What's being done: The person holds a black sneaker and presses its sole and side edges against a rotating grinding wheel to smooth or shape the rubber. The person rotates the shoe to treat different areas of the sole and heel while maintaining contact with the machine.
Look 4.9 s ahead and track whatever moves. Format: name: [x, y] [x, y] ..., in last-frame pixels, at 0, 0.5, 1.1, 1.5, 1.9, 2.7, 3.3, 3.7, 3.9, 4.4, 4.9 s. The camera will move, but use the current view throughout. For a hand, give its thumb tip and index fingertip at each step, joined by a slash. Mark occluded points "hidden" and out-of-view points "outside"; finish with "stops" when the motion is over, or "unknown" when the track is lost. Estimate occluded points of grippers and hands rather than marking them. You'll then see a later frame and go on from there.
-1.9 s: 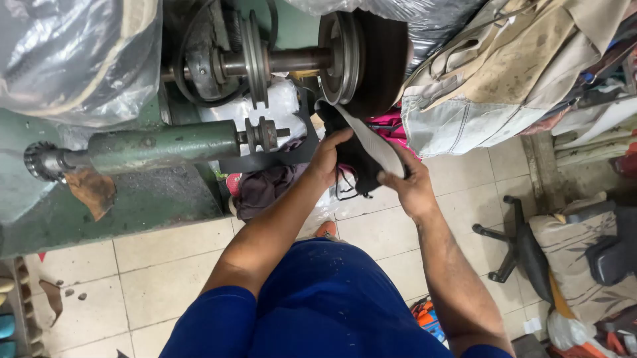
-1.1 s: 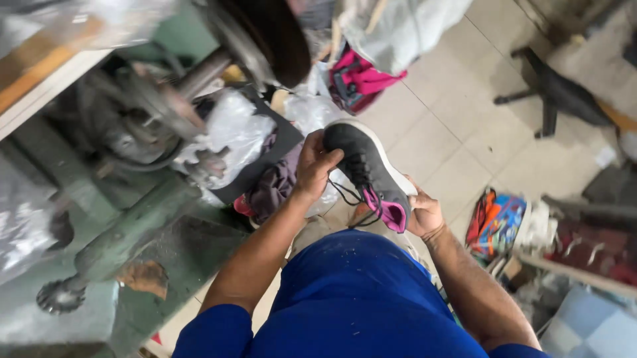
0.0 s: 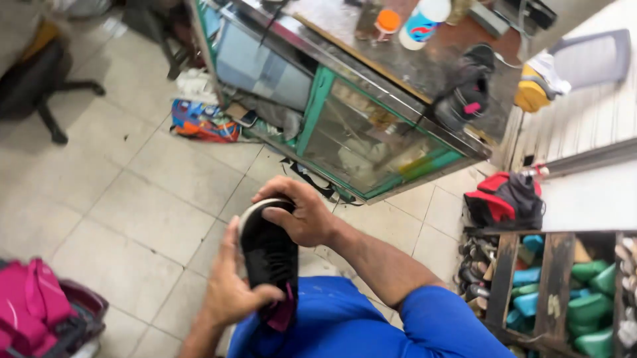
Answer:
black sneaker with white sole and pink lining: [270, 259] [361, 251] [345, 67] outside outside hidden hidden hidden hidden hidden hidden
black sneaker with black sole and pink heel loop: [466, 89] [466, 89] [466, 89] [466, 89] [466, 89] [375, 174] [316, 281] outside outside outside outside
left hand: [282, 292]/[233, 220] [356, 296]/[335, 219] [362, 88]/[335, 51] outside outside [372, 162]/[356, 147] [315, 346]/outside outside outside outside outside
right hand: [266, 209]/[261, 197] [379, 209]/[385, 192] [450, 170]/[464, 155] [504, 117]/[518, 113] [499, 95]/[497, 100] [461, 184]/[417, 147] [376, 308]/[330, 296] outside outside outside outside

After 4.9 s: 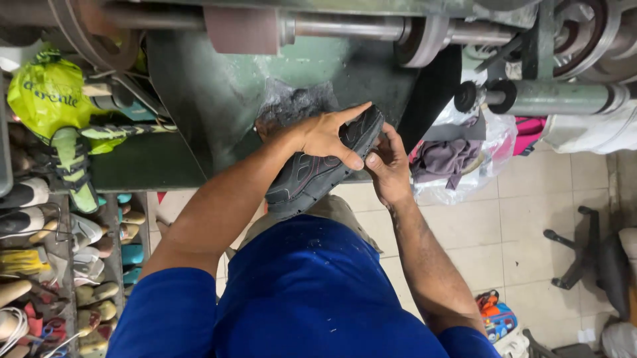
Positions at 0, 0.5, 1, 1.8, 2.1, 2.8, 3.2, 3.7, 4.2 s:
black sneaker with black sole and pink heel loop: [324, 167] [339, 131] [342, 129] [341, 130] [341, 129] [343, 132] stops
left hand: [361, 172]/[368, 105] [382, 126]/[394, 71] [388, 118]/[405, 65] [393, 107]/[400, 66] [397, 109]/[403, 61] [400, 99]/[396, 60] [399, 111]/[392, 61] [397, 110]/[390, 61] [407, 94]/[391, 56]
right hand: [366, 154]/[380, 119] [380, 115]/[403, 84] [386, 109]/[407, 84] [386, 103]/[402, 82] [386, 106]/[403, 81] [390, 97]/[401, 75] [393, 105]/[407, 75] [398, 106]/[408, 76] [400, 94]/[402, 70]

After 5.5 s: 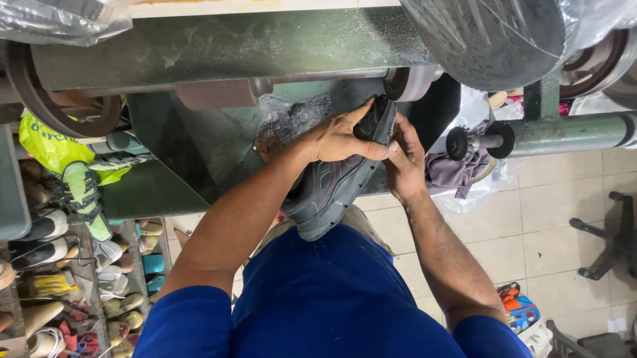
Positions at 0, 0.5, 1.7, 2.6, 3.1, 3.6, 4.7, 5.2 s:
black sneaker with black sole and pink heel loop: [338, 172] [356, 175] [365, 182] [359, 178] [348, 174] [336, 171] [354, 171] [360, 167]
left hand: [392, 156]/[373, 96] [400, 141]/[377, 100] [405, 154]/[382, 104] [404, 145]/[375, 100] [391, 152]/[371, 99] [388, 163]/[375, 97] [390, 119]/[371, 93] [390, 101]/[376, 92]
right hand: [393, 142]/[394, 110] [397, 129]/[393, 104] [409, 139]/[403, 112] [405, 131]/[396, 107] [400, 139]/[396, 109] [394, 149]/[396, 118] [399, 119]/[389, 102] [404, 107]/[388, 104]

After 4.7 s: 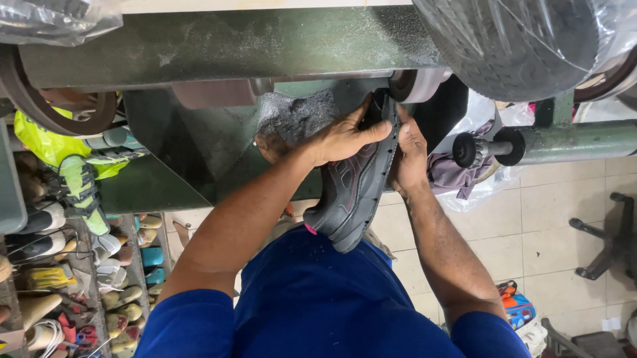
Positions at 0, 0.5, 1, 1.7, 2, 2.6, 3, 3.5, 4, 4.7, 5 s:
black sneaker with black sole and pink heel loop: [356, 173] [363, 169] [364, 179] [362, 182] [364, 175] [364, 168] [364, 167] [358, 202] [362, 193] [361, 180] [361, 174]
left hand: [396, 122]/[376, 93] [396, 103]/[381, 93] [400, 111]/[385, 97] [403, 112]/[383, 98] [403, 100]/[385, 95] [390, 86]/[384, 96] [385, 87]/[378, 96] [392, 175]/[377, 120] [395, 151]/[380, 104] [400, 131]/[382, 98] [407, 120]/[386, 94]
right hand: [405, 121]/[395, 102] [410, 108]/[394, 104] [410, 110]/[393, 104] [411, 120]/[397, 107] [410, 112]/[391, 115] [403, 100]/[388, 116] [402, 101]/[386, 111] [398, 183]/[405, 139] [404, 165]/[407, 124] [405, 145]/[402, 115] [403, 140]/[398, 112]

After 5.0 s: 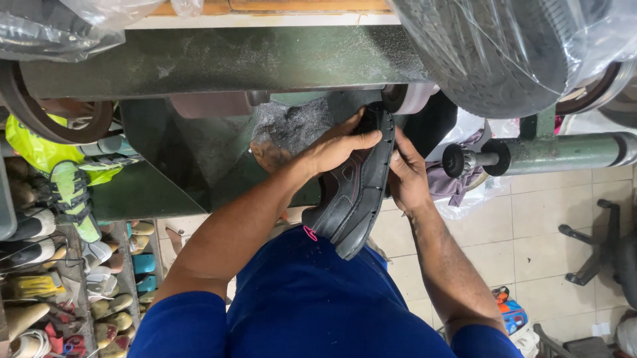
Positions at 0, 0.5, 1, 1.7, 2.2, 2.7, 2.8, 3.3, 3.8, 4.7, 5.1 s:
black sneaker with black sole and pink heel loop: [354, 183] [349, 181] [348, 199] [352, 186] [346, 182] [324, 222] [317, 233] [288, 269] [283, 268] [346, 192] [351, 185]
left hand: [398, 131]/[378, 105] [380, 138]/[363, 105] [378, 170]/[370, 118] [385, 135]/[369, 107] [383, 131]/[365, 104] [351, 205]/[337, 141] [346, 219]/[333, 149] [315, 259]/[304, 187] [307, 253]/[298, 186] [375, 153]/[368, 113] [381, 137]/[372, 107]
right hand: [395, 150]/[391, 123] [388, 152]/[389, 122] [387, 179]/[394, 138] [395, 155]/[395, 128] [386, 149]/[383, 126] [359, 178]/[381, 153] [371, 171]/[383, 163] [344, 214]/[344, 212] [372, 230]/[373, 232] [384, 169]/[391, 131] [391, 157]/[393, 123]

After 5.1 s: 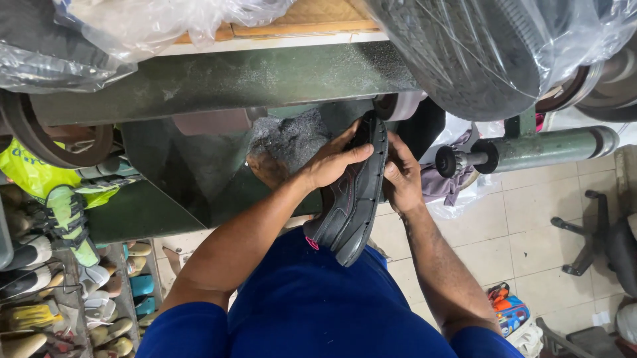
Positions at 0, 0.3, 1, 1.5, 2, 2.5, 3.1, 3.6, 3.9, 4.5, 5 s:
black sneaker with black sole and pink heel loop: [351, 191] [354, 185] [359, 169] [357, 183] [358, 206] [356, 199] [355, 187] [361, 167] [362, 162] [361, 159] [345, 219]
left hand: [378, 143]/[366, 115] [376, 133]/[361, 117] [371, 113]/[366, 114] [381, 119]/[364, 114] [382, 157]/[367, 125] [383, 145]/[368, 118] [380, 126]/[362, 116] [377, 110]/[369, 117] [381, 104]/[370, 117] [384, 100]/[372, 113] [373, 162]/[358, 143]
right hand: [388, 161]/[387, 129] [392, 148]/[385, 125] [388, 125]/[374, 127] [390, 138]/[379, 126] [398, 171]/[393, 139] [396, 162]/[390, 136] [391, 144]/[382, 127] [379, 131]/[363, 127] [361, 140]/[365, 124] [365, 137]/[373, 120] [380, 213]/[382, 171]

